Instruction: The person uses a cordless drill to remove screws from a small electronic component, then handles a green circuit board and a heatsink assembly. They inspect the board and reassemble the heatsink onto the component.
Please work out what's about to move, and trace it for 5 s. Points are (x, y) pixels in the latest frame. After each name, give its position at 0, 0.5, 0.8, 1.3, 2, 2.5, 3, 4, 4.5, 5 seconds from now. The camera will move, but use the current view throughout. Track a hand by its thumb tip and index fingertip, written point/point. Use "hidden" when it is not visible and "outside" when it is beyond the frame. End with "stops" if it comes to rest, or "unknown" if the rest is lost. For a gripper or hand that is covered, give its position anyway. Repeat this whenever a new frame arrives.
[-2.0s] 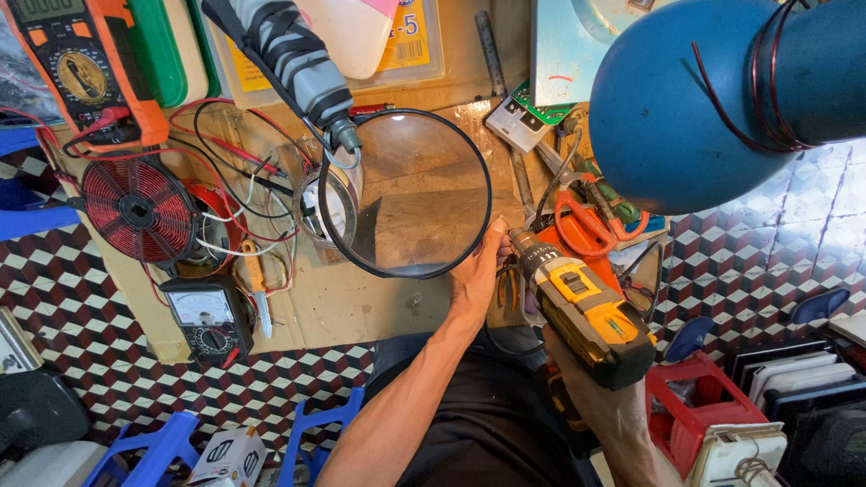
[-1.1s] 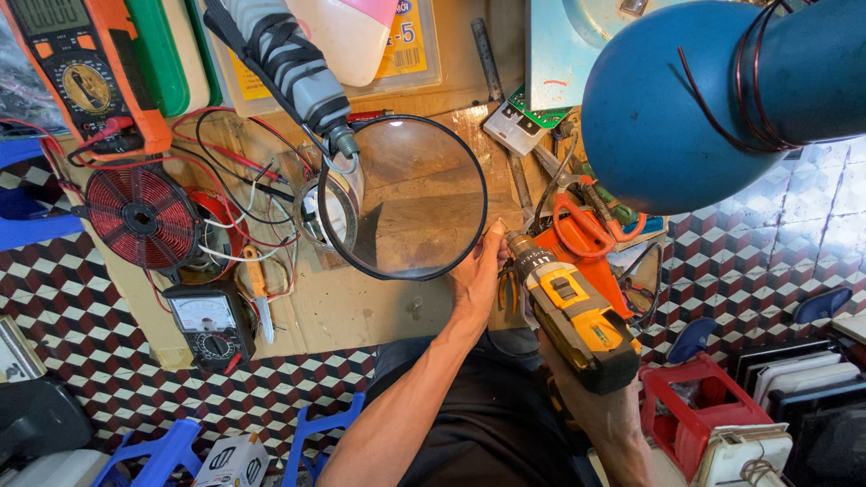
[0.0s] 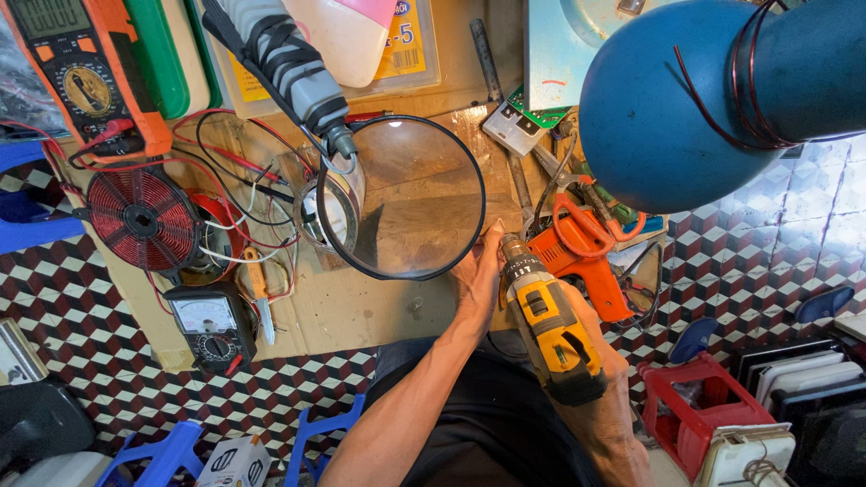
yellow and black cordless drill: (547, 322) (579, 295) (590, 279) (588, 272) (603, 279) (605, 290) (597, 280) (596, 283) (585, 282) (560, 290)
small electronic component: (501, 225) (503, 226) hidden hidden hidden (492, 216) (499, 214) (494, 203) stops
left hand: (497, 223)/(497, 238) (498, 226)/(505, 233) (500, 231)/(507, 226) (500, 225)/(506, 222) (501, 225)/(507, 222) (490, 217)/(478, 228) (479, 228)/(472, 214) (493, 201)/(481, 209) stops
right hand: (526, 335)/(544, 300) (547, 333)/(554, 308) (553, 313)/(556, 294) (552, 307)/(556, 291) (562, 316)/(566, 303) (568, 318)/(568, 307) (561, 315)/(563, 303) (563, 312)/(561, 309) (555, 315)/(556, 306) (542, 325)/(559, 282)

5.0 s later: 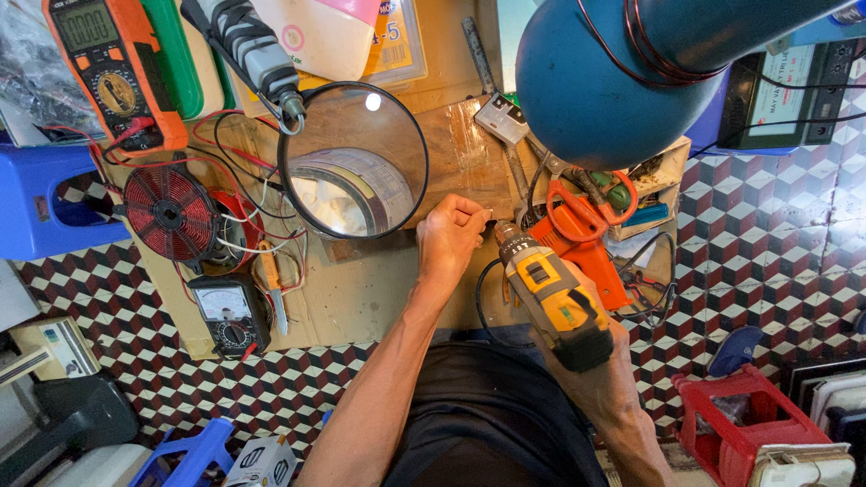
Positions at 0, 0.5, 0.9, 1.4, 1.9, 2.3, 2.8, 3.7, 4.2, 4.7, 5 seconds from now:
yellow and black cordless drill: (549, 292) (533, 299) (533, 302) (531, 301) (546, 291) (583, 273) (582, 252) (587, 236) (577, 237) (598, 272) (583, 283)
right hand: (532, 328)/(548, 284) (524, 325)/(546, 261) (522, 330)/(547, 263) (517, 331)/(548, 263) (527, 327)/(547, 277) (553, 313)/(556, 290) (558, 290)/(564, 264) (571, 280)/(573, 253) (570, 285)/(578, 254) (564, 309)/(569, 296) (554, 323)/(562, 302)

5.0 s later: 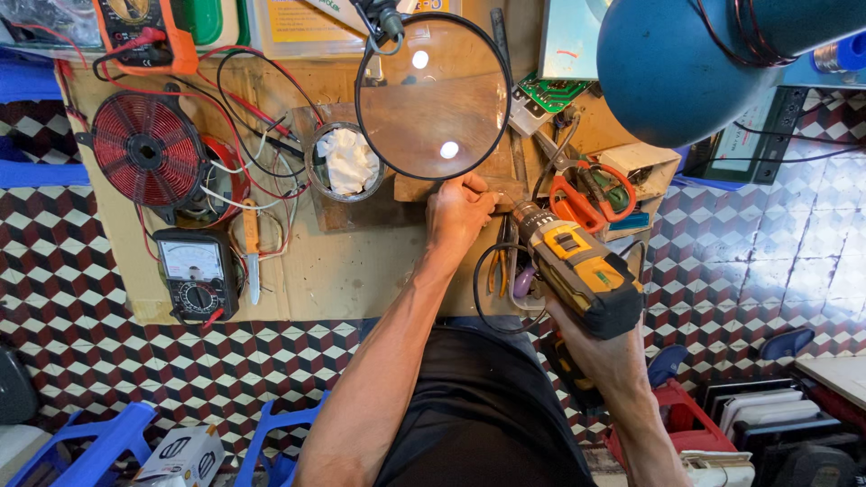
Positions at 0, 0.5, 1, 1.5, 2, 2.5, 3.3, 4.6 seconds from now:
yellow and black cordless drill: (579, 266) (572, 265) (573, 264) (580, 263) (577, 262) (576, 261) (575, 227) (586, 226)
right hand: (550, 302)/(557, 284) (546, 303)/(555, 285) (546, 302)/(555, 283) (550, 299)/(556, 284) (549, 299)/(555, 286) (550, 298)/(556, 283) (553, 266)/(563, 241) (561, 264)/(567, 249)

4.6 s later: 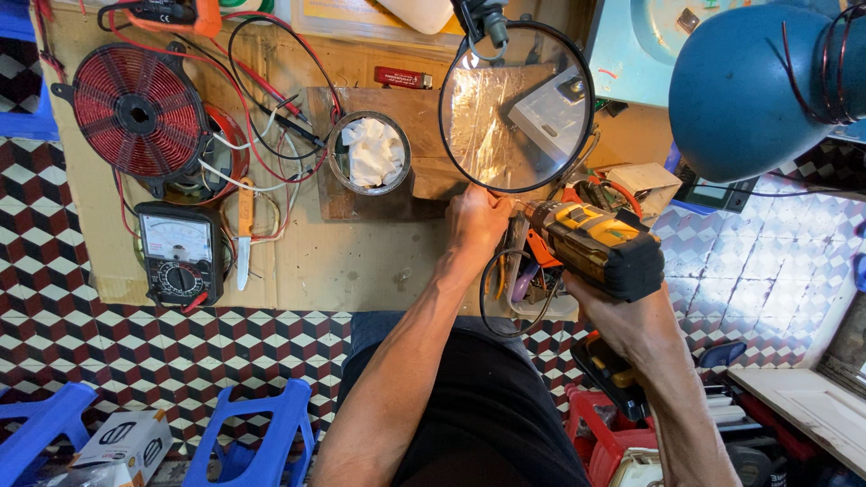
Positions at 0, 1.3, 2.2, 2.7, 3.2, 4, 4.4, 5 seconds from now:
yellow and black cordless drill: (595, 245) (589, 247) (615, 262) (601, 261) (596, 259) (597, 258) (590, 246) (588, 244)
right hand: (568, 279)/(573, 265) (563, 283)/(571, 267) (578, 295)/(590, 269) (569, 292)/(572, 282) (568, 291)/(571, 278) (568, 292)/(572, 276) (564, 279)/(568, 273) (563, 276)/(567, 266)

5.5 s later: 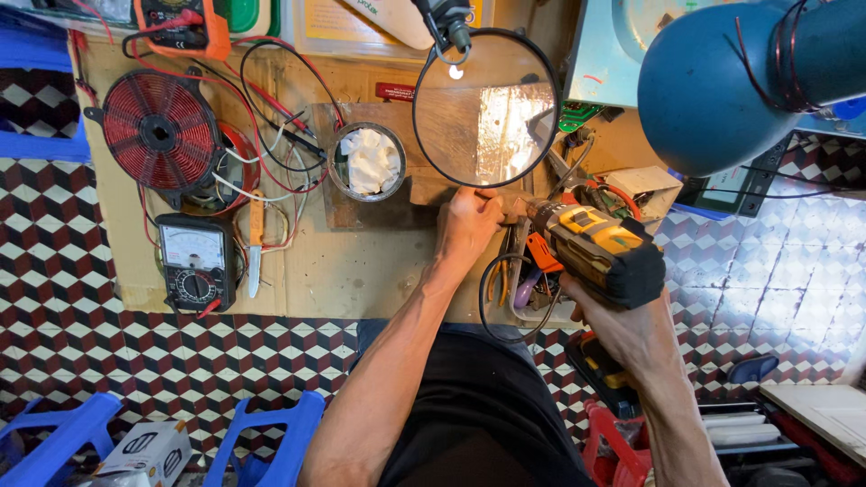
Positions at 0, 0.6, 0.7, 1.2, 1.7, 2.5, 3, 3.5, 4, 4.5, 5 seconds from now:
yellow and black cordless drill: (598, 249) (623, 283) (625, 289) (597, 267) (597, 259) (600, 260) (595, 259) (597, 256) (586, 242) (580, 242) (575, 242)
left hand: (497, 196)/(492, 193) (516, 205)/(503, 194) (516, 203)/(506, 195) (509, 199)/(503, 192) (511, 206)/(493, 186) (506, 208)/(490, 188) (513, 205)/(494, 187) (510, 206)/(494, 185) (515, 202)/(502, 169) stops
right hand: (562, 281)/(575, 267) (580, 308)/(581, 291) (582, 311)/(584, 292) (564, 297)/(565, 278) (562, 290)/(562, 277) (564, 287)/(564, 276) (562, 289)/(561, 277) (563, 288)/(563, 276) (562, 274)/(570, 258) (555, 270)/(562, 251) (555, 274)/(567, 263)

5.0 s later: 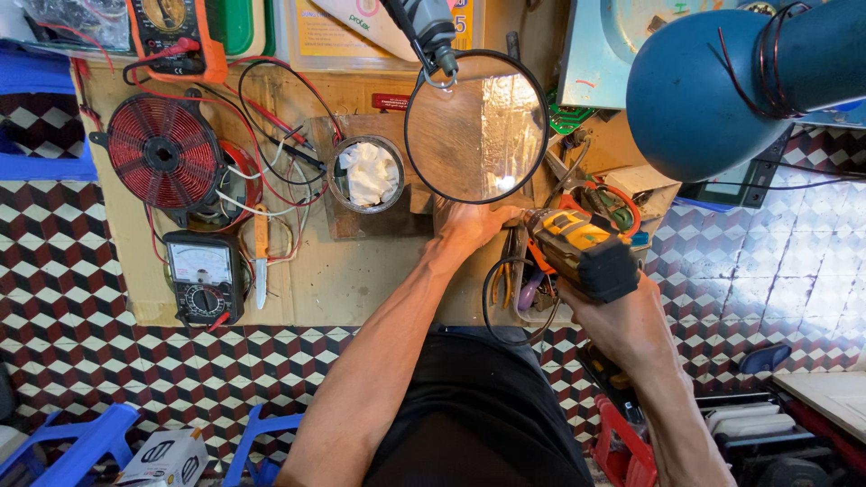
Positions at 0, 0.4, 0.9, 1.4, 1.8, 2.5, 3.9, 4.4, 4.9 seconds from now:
yellow and black cordless drill: (582, 250) (583, 253) (703, 352) (719, 414) (758, 371) (728, 315) (681, 346) (775, 224) (705, 159)
small electronic component: (524, 211) (519, 210) (530, 202) (531, 184) (584, 224) (556, 232) (560, 271) (558, 264) (583, 207)
left hand: (519, 213)/(508, 183) (519, 209)/(506, 181) (517, 202)/(513, 192) (523, 188)/(521, 182) (576, 235)/(573, 216) (550, 246)/(552, 226) (548, 272)/(553, 265) (547, 265)/(553, 266) (575, 218)/(573, 209)
right hand: (563, 284)/(575, 271) (557, 281)/(566, 258) (641, 362)/(648, 348) (653, 409)/(658, 386) (693, 368)/(700, 348) (684, 328)/(685, 315) (657, 361)/(689, 343) (769, 229)/(755, 209) (711, 128)/(692, 121)

